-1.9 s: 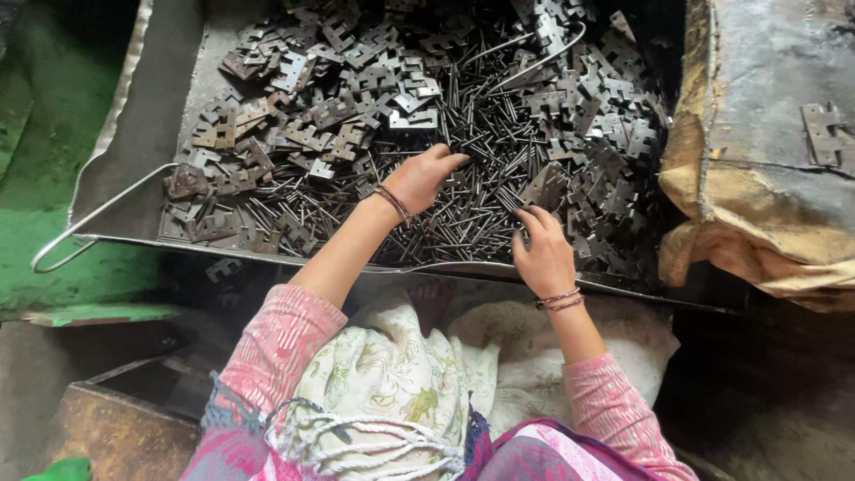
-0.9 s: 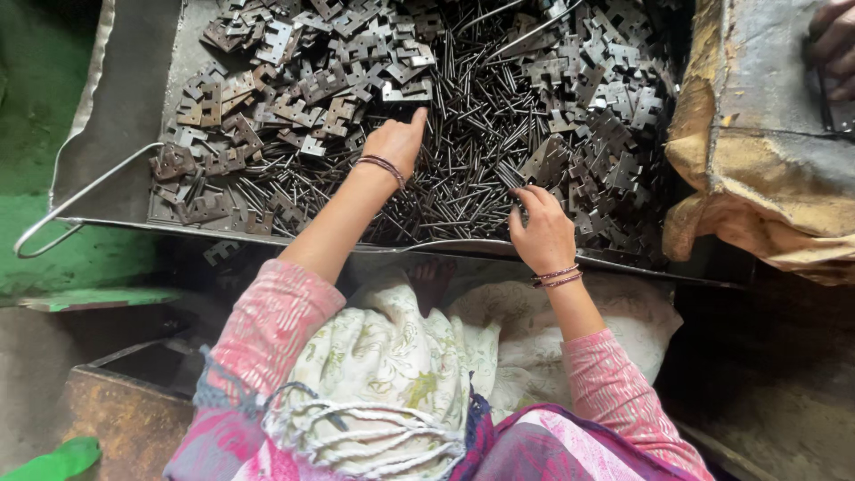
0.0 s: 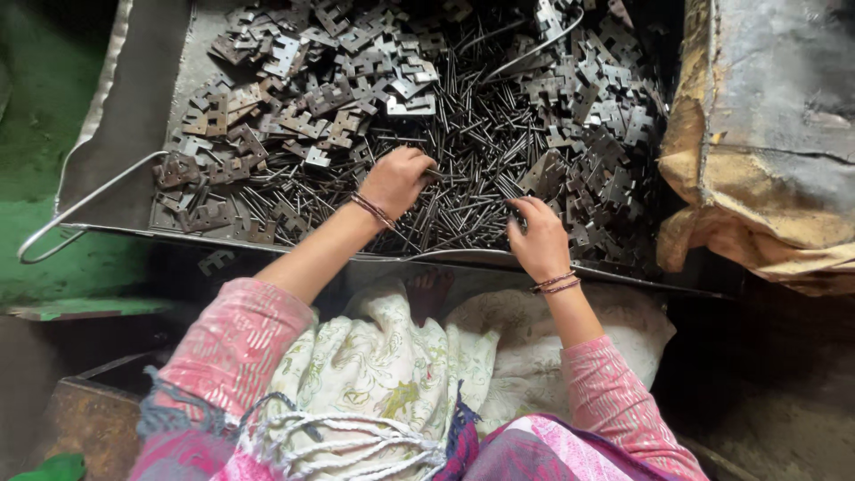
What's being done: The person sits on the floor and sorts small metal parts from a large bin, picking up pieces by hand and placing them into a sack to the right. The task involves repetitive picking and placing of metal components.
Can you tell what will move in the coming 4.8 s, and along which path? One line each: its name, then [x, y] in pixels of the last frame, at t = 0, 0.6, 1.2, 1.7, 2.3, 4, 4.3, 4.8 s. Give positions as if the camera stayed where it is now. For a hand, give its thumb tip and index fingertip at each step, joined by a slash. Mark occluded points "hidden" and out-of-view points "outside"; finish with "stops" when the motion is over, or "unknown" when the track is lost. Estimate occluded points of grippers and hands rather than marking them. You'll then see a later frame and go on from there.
notched steel hinge leaf: [432, 174] [450, 211] [450, 208] [452, 198] [450, 184] hidden hidden hidden
brownish steel hinge leaf: [542, 172] hidden hidden [539, 171] [449, 191] hidden hidden hidden
grey steel hinge leaf: hidden hidden hidden hidden hidden [343, 125] [374, 171] [414, 181]
left hand: [425, 178]/[430, 169] [450, 189]/[455, 188] [441, 186]/[450, 183] [437, 182]/[443, 175] [434, 179]/[447, 174] [347, 140]/[335, 111] [367, 172]/[375, 170] [413, 187]/[416, 182]
right hand: [508, 217]/[507, 198] [492, 177]/[489, 171] [509, 178]/[515, 170] [541, 189]/[558, 184] [442, 198]/[462, 194] [714, 127]/[728, 86] [580, 338]/[526, 271] [543, 447]/[530, 401]

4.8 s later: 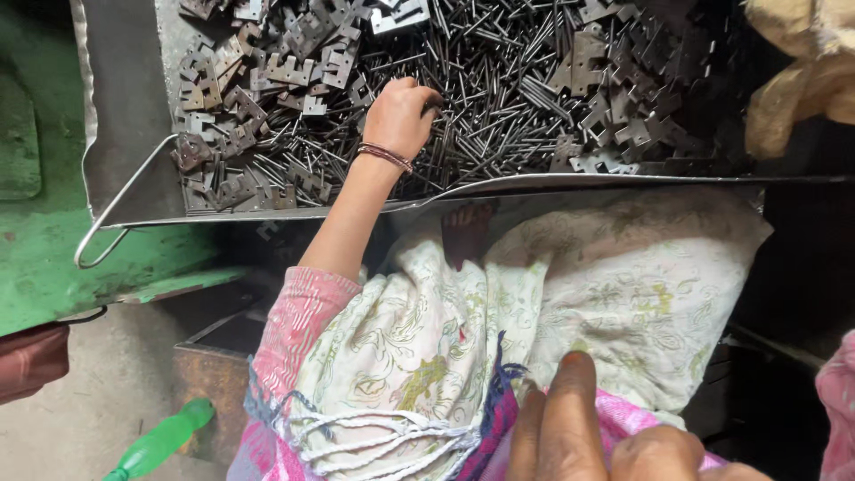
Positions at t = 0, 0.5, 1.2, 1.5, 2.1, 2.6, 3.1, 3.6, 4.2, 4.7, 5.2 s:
grey steel hinge leaf: [432, 104] [454, 101] [480, 97] [482, 74] [520, 52] [494, 76] [469, 100] [467, 103] [471, 104] [464, 80] [463, 68]
shiny steel hinge leaf: [578, 64] [578, 64] [588, 53] [585, 41] [583, 45] [581, 44] [583, 43] [532, 83] [535, 63] [473, 94] [475, 75]
left hand: [432, 112]/[434, 105] [475, 102]/[464, 94] [483, 108]/[473, 94] [471, 85]/[484, 68] [501, 57]/[500, 54] [507, 43]/[503, 44] [482, 78]/[477, 71] [475, 86]/[469, 76] [448, 63]/[459, 71] [455, 70]/[463, 58] [457, 69]/[471, 51]
right hand: [587, 413]/[567, 365] [649, 384]/[609, 352] [601, 66]/[612, 62] [585, 75]/[597, 62] [581, 75]/[594, 60] [580, 76]/[596, 55] [573, 81]/[592, 48] [553, 93]/[557, 60] [548, 81]/[563, 68] [474, 117]/[493, 105] [484, 100]/[483, 63]

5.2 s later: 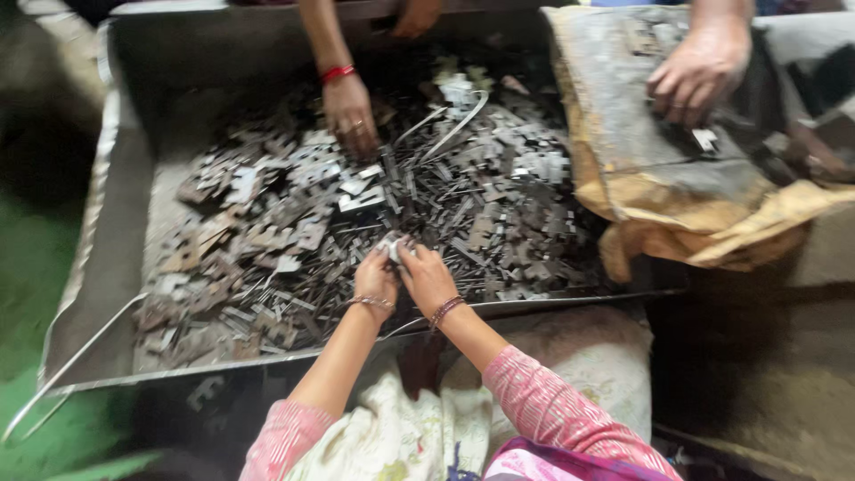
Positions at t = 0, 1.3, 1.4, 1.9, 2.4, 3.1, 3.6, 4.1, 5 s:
dark steel hinge leaf: hidden hidden hidden hidden hidden [358, 240] [386, 265] [395, 268] [402, 277]
tan steel hinge leaf: [462, 238] [462, 238] [462, 238] [462, 238] [462, 238] [461, 230] [460, 233] [450, 237] [443, 231]
left hand: [384, 246]/[394, 235] [263, 262]/[265, 251] [261, 268]/[264, 254] [320, 244]/[324, 237] [356, 256]/[357, 256] [376, 251]/[369, 243] [402, 261]/[396, 255] [406, 261]/[403, 254] [403, 263]/[410, 258]
right hand: [406, 266]/[403, 242] [564, 182]/[554, 164] [503, 239]/[492, 222] [465, 278]/[462, 258] [463, 270]/[464, 253] [456, 251]/[472, 231] [460, 253]/[474, 238] [446, 242]/[449, 227] [436, 233]/[437, 221]

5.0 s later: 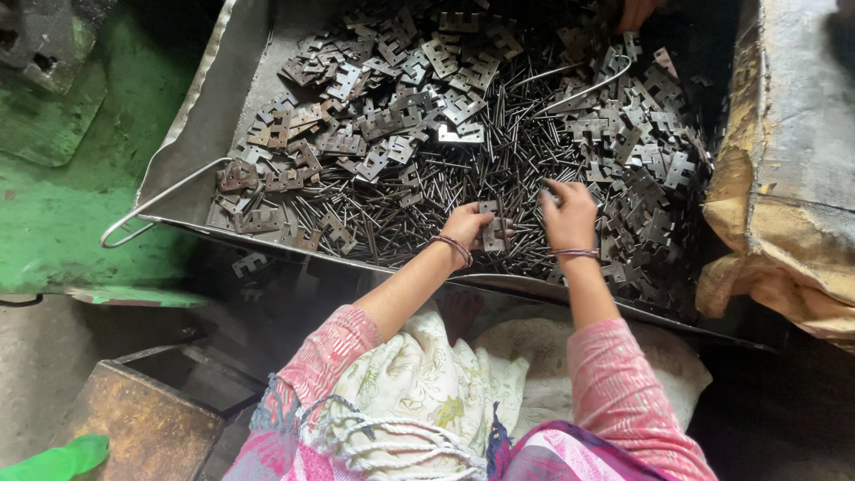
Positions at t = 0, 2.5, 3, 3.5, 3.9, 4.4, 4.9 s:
dark steel hinge leaf: [492, 227] hidden outside outside outside hidden hidden
tan steel hinge leaf: [550, 195] hidden outside outside outside hidden hidden
left hand: [489, 212]/[497, 210] [394, 155]/[394, 150] [372, 151]/[379, 147] [448, 165]/[459, 155] [446, 168]/[453, 162] [445, 156]/[453, 153] [450, 172]/[449, 172]

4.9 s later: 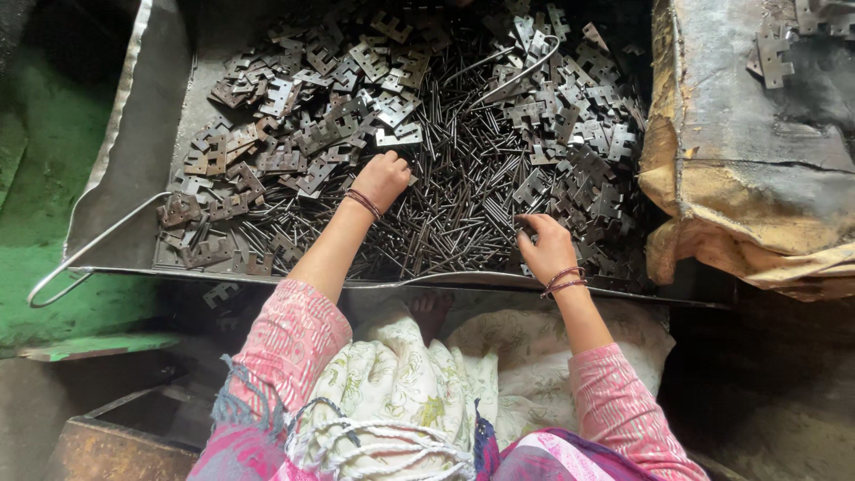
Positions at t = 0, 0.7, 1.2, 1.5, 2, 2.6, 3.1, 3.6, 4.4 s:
grey steel hinge leaf: [532, 187] [528, 187] [512, 199] [465, 199] [435, 208] [440, 217] [439, 224] [435, 227] [449, 228]
left hand: [400, 179]/[400, 180] [445, 201]/[445, 197] [441, 209]/[432, 187] [442, 208]/[435, 187] [424, 191]/[442, 190] [433, 196]/[444, 187] [438, 198]/[444, 188] [439, 187]/[449, 191] [441, 195]/[453, 196]
right hand: [521, 233]/[518, 217] [528, 204]/[529, 195] [511, 209]/[513, 185] [476, 222]/[470, 192] [460, 243]/[435, 214] [455, 222]/[455, 201] [453, 236]/[446, 218] [448, 243]/[443, 226] [458, 207]/[455, 197]

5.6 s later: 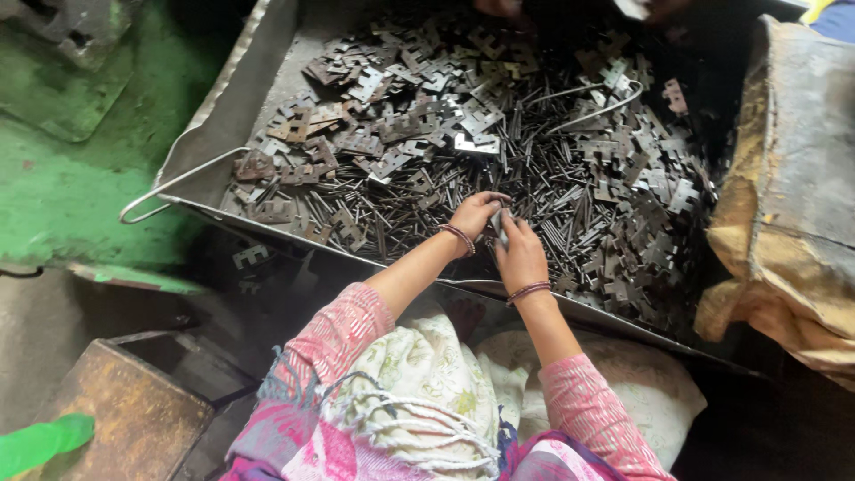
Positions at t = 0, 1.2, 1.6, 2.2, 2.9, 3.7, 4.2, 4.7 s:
rusty steel hinge leaf: [498, 222] [854, 197] outside outside hidden hidden hidden hidden
grey steel hinge leaf: [502, 227] outside outside outside hidden hidden hidden hidden
left hand: [499, 204]/[510, 201] [413, 184]/[421, 178] [440, 161]/[446, 157] [486, 204]/[486, 200] [479, 203]/[482, 200] [486, 212]/[483, 208] [489, 205]/[492, 203] [507, 216]/[506, 215]
right hand: [498, 242]/[505, 213] outside/[842, 178] unknown

